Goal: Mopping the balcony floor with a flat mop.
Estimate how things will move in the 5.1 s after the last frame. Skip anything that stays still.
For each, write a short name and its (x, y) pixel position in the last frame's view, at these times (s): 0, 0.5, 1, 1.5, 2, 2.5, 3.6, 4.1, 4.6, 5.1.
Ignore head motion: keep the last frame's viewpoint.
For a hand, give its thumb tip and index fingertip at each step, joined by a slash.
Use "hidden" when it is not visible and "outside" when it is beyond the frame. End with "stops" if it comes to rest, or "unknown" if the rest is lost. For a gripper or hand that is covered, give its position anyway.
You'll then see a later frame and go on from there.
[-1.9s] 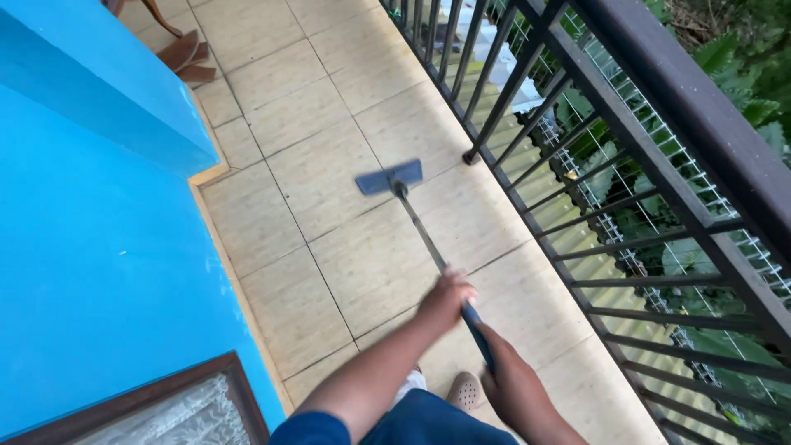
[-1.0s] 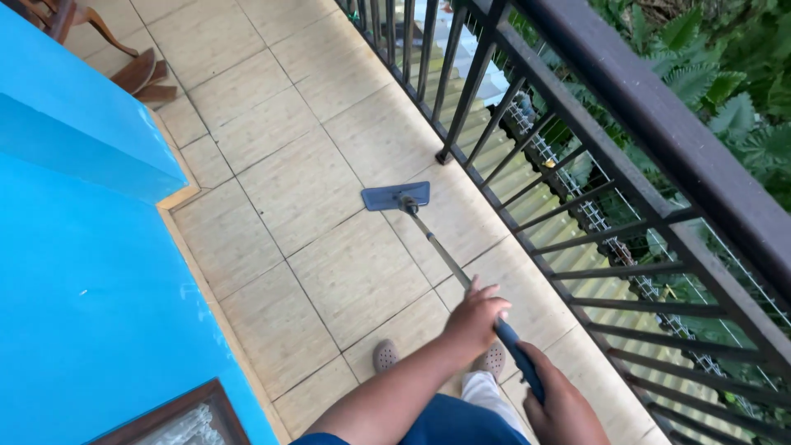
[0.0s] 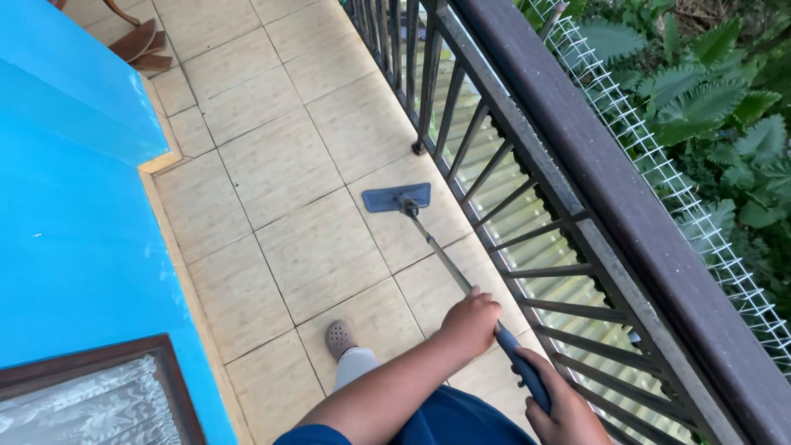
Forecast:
blue flat mop with long handle: (431, 241) (385, 187) (395, 275) (332, 240) (343, 333) (278, 302) (285, 360) (332, 410) (277, 391) (266, 440)
left hand: (489, 327)/(490, 326) (419, 243)/(426, 246) (487, 348)/(482, 348) (384, 285)/(392, 287) (432, 394)/(437, 390) (349, 343)/(349, 326) (367, 397)/(358, 379) outside/(429, 441) (338, 436)/(355, 425) outside
right hand: (534, 405)/(518, 347) (449, 301)/(436, 258) (554, 423)/(517, 371) (411, 357)/(395, 314) outside/(468, 427) (361, 422)/(337, 378) outside/(363, 437) outside outside outside

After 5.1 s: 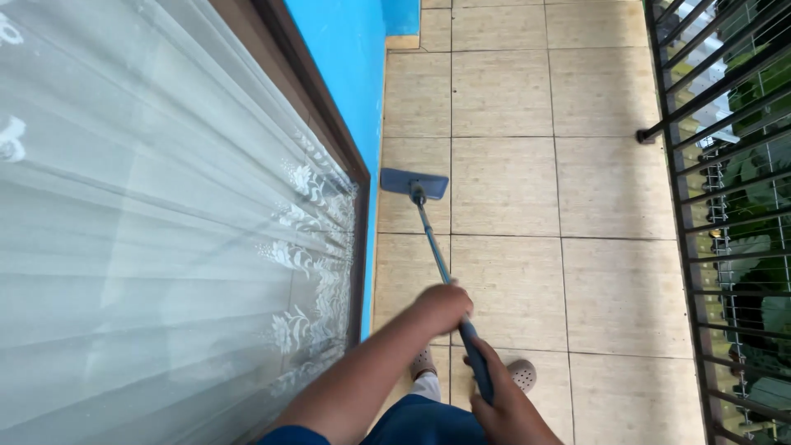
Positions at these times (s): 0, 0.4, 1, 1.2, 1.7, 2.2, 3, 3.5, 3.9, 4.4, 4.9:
blue flat mop with long handle: (429, 230) (421, 199) (464, 252) (469, 243) (468, 170) (521, 272) (538, 239) (586, 255) (566, 167) (599, 212) (605, 130)
left hand: (451, 321)/(457, 324) (446, 276)/(460, 277) (503, 358)/(523, 349) (503, 353)/(523, 350) (481, 237)/(487, 232) (546, 389)/(568, 394) (560, 307)/(562, 293) (594, 341)/(621, 347) (568, 234)/(581, 235) (621, 332)/(651, 327) (587, 216)/(603, 218)
right hand: (478, 394)/(469, 336) (452, 340)/(453, 291) outside/(522, 391) outside/(524, 386) (481, 298)/(482, 246) outside/(553, 431) (596, 397)/(588, 331) outside/(633, 387) (595, 300)/(599, 253) (644, 423)/(650, 369) (608, 258)/(624, 224)

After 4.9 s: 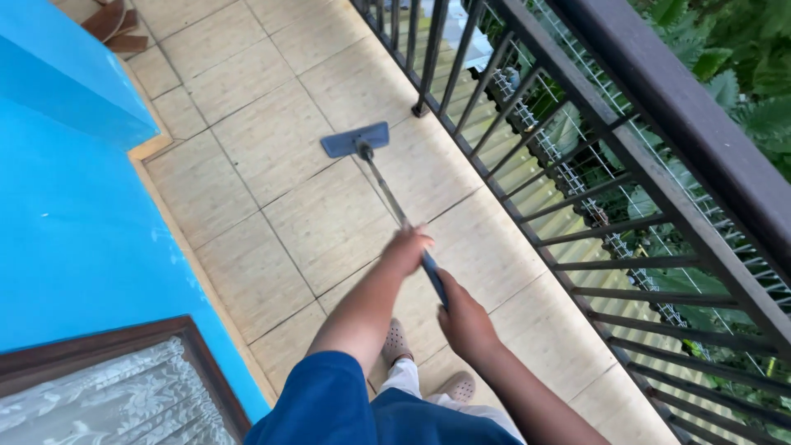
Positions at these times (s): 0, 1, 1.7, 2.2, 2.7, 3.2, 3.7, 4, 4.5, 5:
blue flat mop with long handle: (384, 187) (483, 254) (466, 189) (506, 236) (471, 203) (459, 289) (401, 235) (448, 310) (442, 340) (417, 384)
left hand: (422, 252)/(435, 246) (534, 334)/(551, 331) (495, 247)/(506, 236) (547, 335)/(549, 324) (497, 264)/(497, 259) (537, 355)/(535, 353) (438, 277)/(445, 261) (515, 354)/(512, 352) (510, 392)/(511, 389) (468, 421)/(472, 422)
right hand: (441, 310)/(437, 270) (587, 417)/(570, 365) (545, 303)/(536, 264) (596, 408)/(585, 359) (539, 323)/(537, 280) (618, 440)/(591, 381) (484, 338)/(471, 296) outside/(577, 386) outside outside

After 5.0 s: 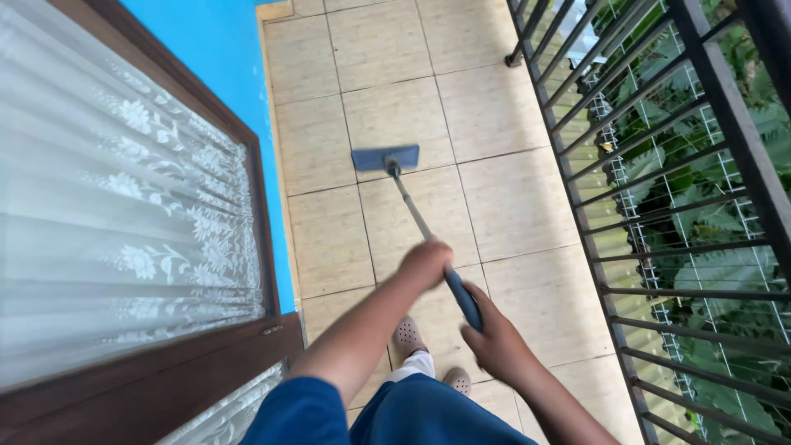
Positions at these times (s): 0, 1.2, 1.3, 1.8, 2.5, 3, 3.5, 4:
blue flat mop with long handle: (408, 200) (408, 272) (405, 289) (346, 265) (321, 273) (274, 229) (332, 288) (320, 234)
left hand: (441, 266)/(444, 271) (444, 324)/(446, 323) (455, 344)/(457, 345) (402, 313)/(406, 311) (361, 356)/(368, 362) (306, 280)/(307, 285) (378, 376)/(382, 384) (356, 301)/(365, 303)
right hand: (467, 328)/(462, 284) (486, 421)/(470, 362) outside/(483, 386) (412, 400)/(405, 355) outside/(376, 387) (276, 356)/(293, 310) outside/(403, 404) (341, 372)/(347, 326)

